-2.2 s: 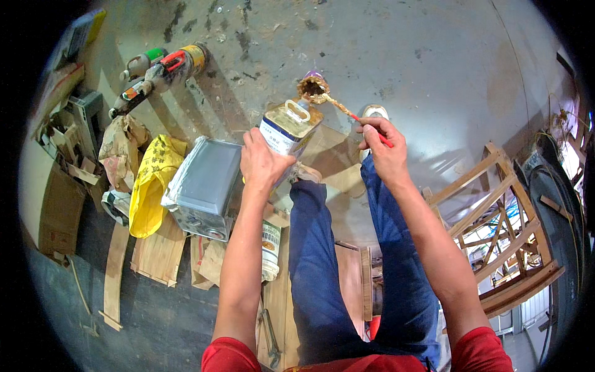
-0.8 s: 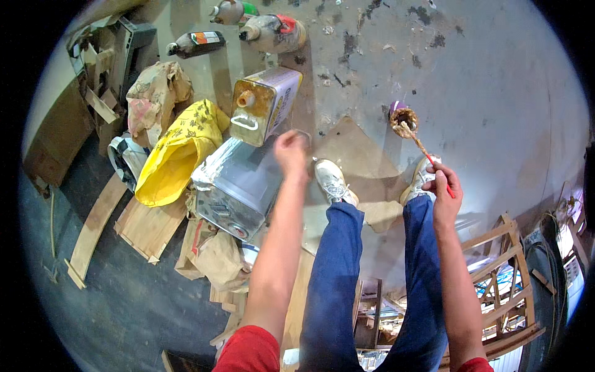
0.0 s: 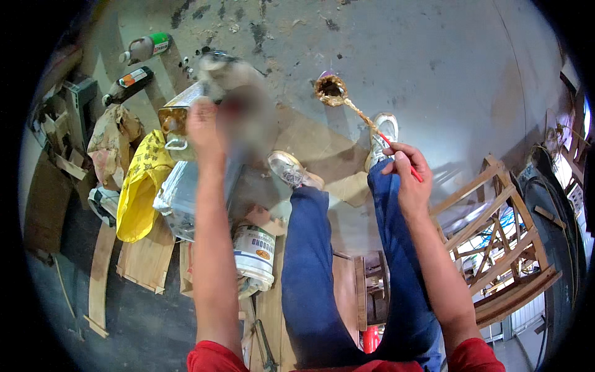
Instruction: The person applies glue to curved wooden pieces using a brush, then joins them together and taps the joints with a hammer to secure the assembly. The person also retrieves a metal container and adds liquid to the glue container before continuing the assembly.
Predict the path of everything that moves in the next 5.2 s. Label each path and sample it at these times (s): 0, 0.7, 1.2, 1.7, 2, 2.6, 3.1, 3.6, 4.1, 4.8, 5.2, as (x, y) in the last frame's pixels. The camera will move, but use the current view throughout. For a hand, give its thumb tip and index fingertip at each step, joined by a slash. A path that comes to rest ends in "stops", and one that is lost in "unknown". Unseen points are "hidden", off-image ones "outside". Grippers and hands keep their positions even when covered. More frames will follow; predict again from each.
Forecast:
large plastic soy sauce bottle with red handle: (232, 88) (309, 171) (308, 169) (303, 154) (301, 128) (253, 93) (254, 106) (254, 106) (254, 106) (254, 106) hidden
glue-encrusted purple cup: (330, 88) (330, 88) (330, 88) (330, 88) (330, 88) (330, 88) (329, 81) (424, 315) outside outside outside
red-handled glue brush: (381, 136) (384, 134) (386, 132) (379, 128) (368, 127) (345, 109) (346, 103) (448, 352) outside outside outside
left hand: (210, 100)/(218, 99) (299, 113)/(304, 135) (292, 106)/(290, 131) (293, 115)/(295, 135) (290, 118)/(291, 134) (225, 112)/(232, 104) (341, 91)/(324, 68) (403, 290)/(422, 276) outside outside/(418, 370) (412, 369)/(423, 366)
right hand: (400, 153)/(394, 145) (396, 150)/(389, 142) (398, 147)/(391, 140) (393, 143)/(385, 136) (378, 138)/(372, 131) (340, 108)/(340, 102) (338, 98)/(338, 92) (441, 358)/(441, 350) outside outside outside

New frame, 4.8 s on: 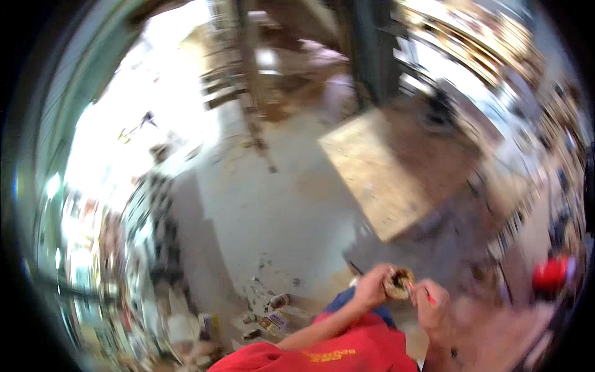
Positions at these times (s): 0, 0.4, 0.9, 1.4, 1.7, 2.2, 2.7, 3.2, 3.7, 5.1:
glue-encrusted purple cup: (399, 283) (458, 253) (526, 189) (529, 116) (512, 80) (491, 46) (462, 16) outside outside outside
red-handled glue brush: (420, 292) (472, 267) (539, 195) (539, 116) (519, 81) (496, 41) (466, 12) outside outside outside
left hand: (396, 288)/(394, 271) (450, 262)/(451, 243) (515, 200)/(515, 185) (524, 127)/(520, 116) (512, 91)/(505, 82) (492, 54)/(485, 49) (464, 23)/(458, 20) (438, 5)/(434, 3) outside outside
right hand: (422, 290)/(417, 294) (475, 266)/(469, 267) (540, 194)/(538, 196) (540, 115)/(539, 117) (520, 81)/(520, 83) (497, 41)/(497, 42) (465, 12)/(466, 13) outside outside outside

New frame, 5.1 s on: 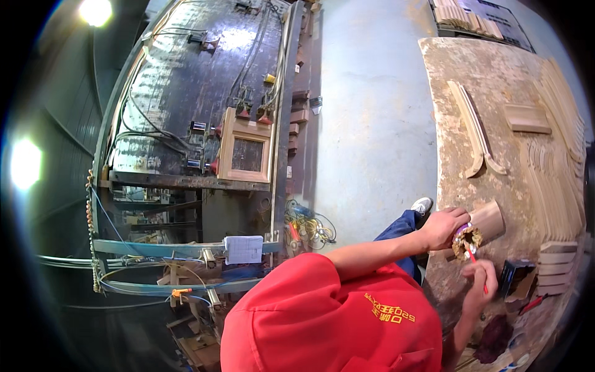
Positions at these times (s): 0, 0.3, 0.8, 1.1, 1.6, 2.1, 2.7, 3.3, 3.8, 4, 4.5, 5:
glue-encrusted purple cup: (466, 241) (468, 231) (475, 234) (477, 247) (483, 262) (462, 257) (490, 268) (489, 275) (497, 278) (504, 272) (506, 269) (499, 294)
red-handled glue brush: (474, 260) (481, 249) (477, 257) (476, 268) (481, 284) (460, 281) (490, 291) (484, 295) hidden hidden hidden (501, 308)
left hand: (459, 236)/(466, 221) (462, 229)/(470, 212) (463, 233)/(469, 219) (466, 241)/(474, 227) (470, 253)/(480, 236) (452, 247)/(459, 230) (478, 253)/(488, 239) (475, 263)/(486, 249) (481, 268)/(494, 257) (485, 267)/(498, 256) (485, 263)/(497, 256) (483, 282)/(496, 272)
right hand: (481, 268)/(474, 269) (486, 258)/(478, 259) (482, 261)/(474, 260) (482, 273)/(475, 269) (486, 289)/(478, 286) (463, 285)/(458, 285) (491, 294)/(483, 293) (488, 298)/(484, 295) (499, 304)/(494, 301) (509, 302)/(505, 299) (513, 299)/(508, 296) (498, 317)/(497, 317)

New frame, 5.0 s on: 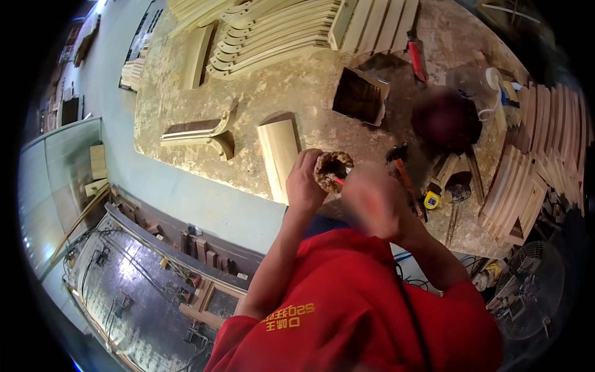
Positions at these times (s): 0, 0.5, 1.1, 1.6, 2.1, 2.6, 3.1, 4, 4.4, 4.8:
glue-encrusted purple cup: (333, 171) (316, 170) (334, 112) stops
red-handled glue brush: (342, 183) (317, 177) (343, 126) (347, 119) (352, 117) (354, 113) (354, 108) (378, 117) (354, 119) (350, 118)
small open blue cardboard box: (361, 97) (361, 97) (400, 94) stops
wide curved wooden piece with dowel holes: (280, 158) (280, 158) (280, 158) (280, 158) (280, 158) (267, 159) (250, 158) (268, 159) (274, 143) (271, 141)
left hand: (333, 170)/(322, 152) (324, 173)/(312, 158) (344, 121)/(337, 103) (344, 119)/(339, 104) (322, 133)/(306, 111) (280, 155)/(258, 134) (270, 158)/(262, 148) (281, 158)/(276, 143) (286, 144)/(278, 130) (284, 145)/(277, 130)
right hand: (355, 188)/(355, 188) (362, 153)/(366, 138) (365, 142)/(370, 122) (345, 117)/(344, 116) (351, 113)/(350, 113) (346, 110)/(353, 109) (353, 104)/(358, 104) (385, 118)/(383, 116) (352, 120)/(356, 116) (348, 119)/(351, 114)

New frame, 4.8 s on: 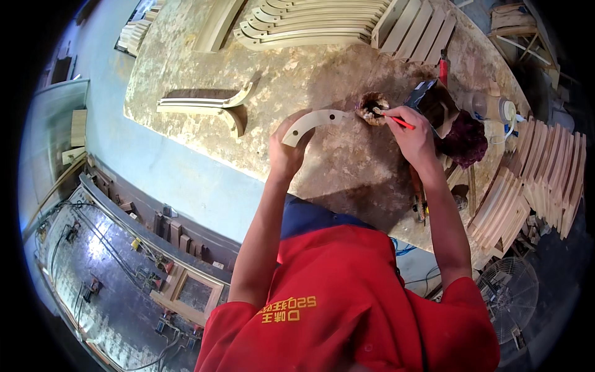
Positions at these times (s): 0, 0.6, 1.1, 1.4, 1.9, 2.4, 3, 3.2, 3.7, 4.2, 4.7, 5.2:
red-handled glue brush: (390, 117) (424, 122) (434, 122) (431, 123) (433, 129) (393, 133) (382, 149) (386, 147) (399, 135) (386, 155) (388, 158) (378, 167)
wide curved wooden piece with dowel holes: (311, 123) (307, 117) (330, 113) (319, 112) (324, 108) (330, 108) stops
left hand: (315, 131)/(310, 114) (312, 124)/(310, 109) (327, 128)/(320, 102) (321, 127)/(317, 103) (324, 129)/(315, 103) (329, 127)/(318, 101) stops
right hand: (389, 118)/(392, 114) (433, 126)/(430, 122) (446, 125)/(440, 121) (441, 127)/(437, 122) (443, 133)/(440, 129) (419, 137)/(412, 133) (406, 151)/(405, 147) (409, 149)/(407, 144) (424, 142)/(422, 139) (395, 173)/(397, 166) (396, 168)/(399, 160) (394, 172)/(394, 166)

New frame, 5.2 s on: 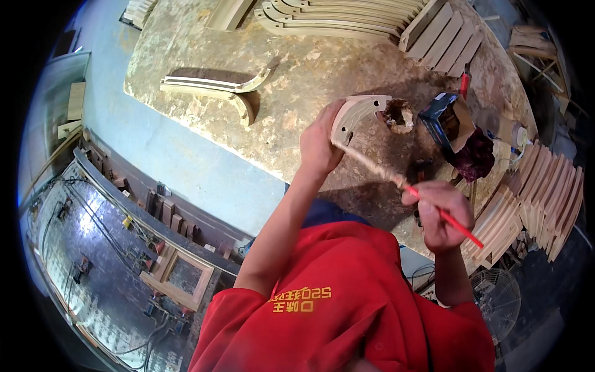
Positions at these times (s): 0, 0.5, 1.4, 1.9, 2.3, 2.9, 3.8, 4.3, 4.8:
red-handled glue brush: (406, 188) (435, 155) (440, 162) (423, 164) (391, 193) (451, 151) (481, 187) (414, 128) (448, 147)
wide curved wooden piece with dowel holes: (355, 113) (351, 113) (349, 114) (349, 114) (354, 113) (351, 114) (327, 91) (330, 129) (332, 133)
left hand: (349, 131)/(345, 101) (346, 131)/(342, 102) (350, 132)/(339, 102) (344, 131)/(343, 102) (347, 135)/(343, 102) (345, 131)/(342, 102) (330, 103)/(325, 95) (317, 126)/(329, 115) (318, 133)/(330, 123)
right hand: (421, 195)/(424, 191) (449, 168)/(451, 165) (454, 176)/(456, 174) (429, 182)/(435, 178) (412, 196)/(416, 192) (463, 164)/(464, 161) (501, 207)/(497, 198) (412, 122)/(413, 122) (457, 152)/(453, 146)

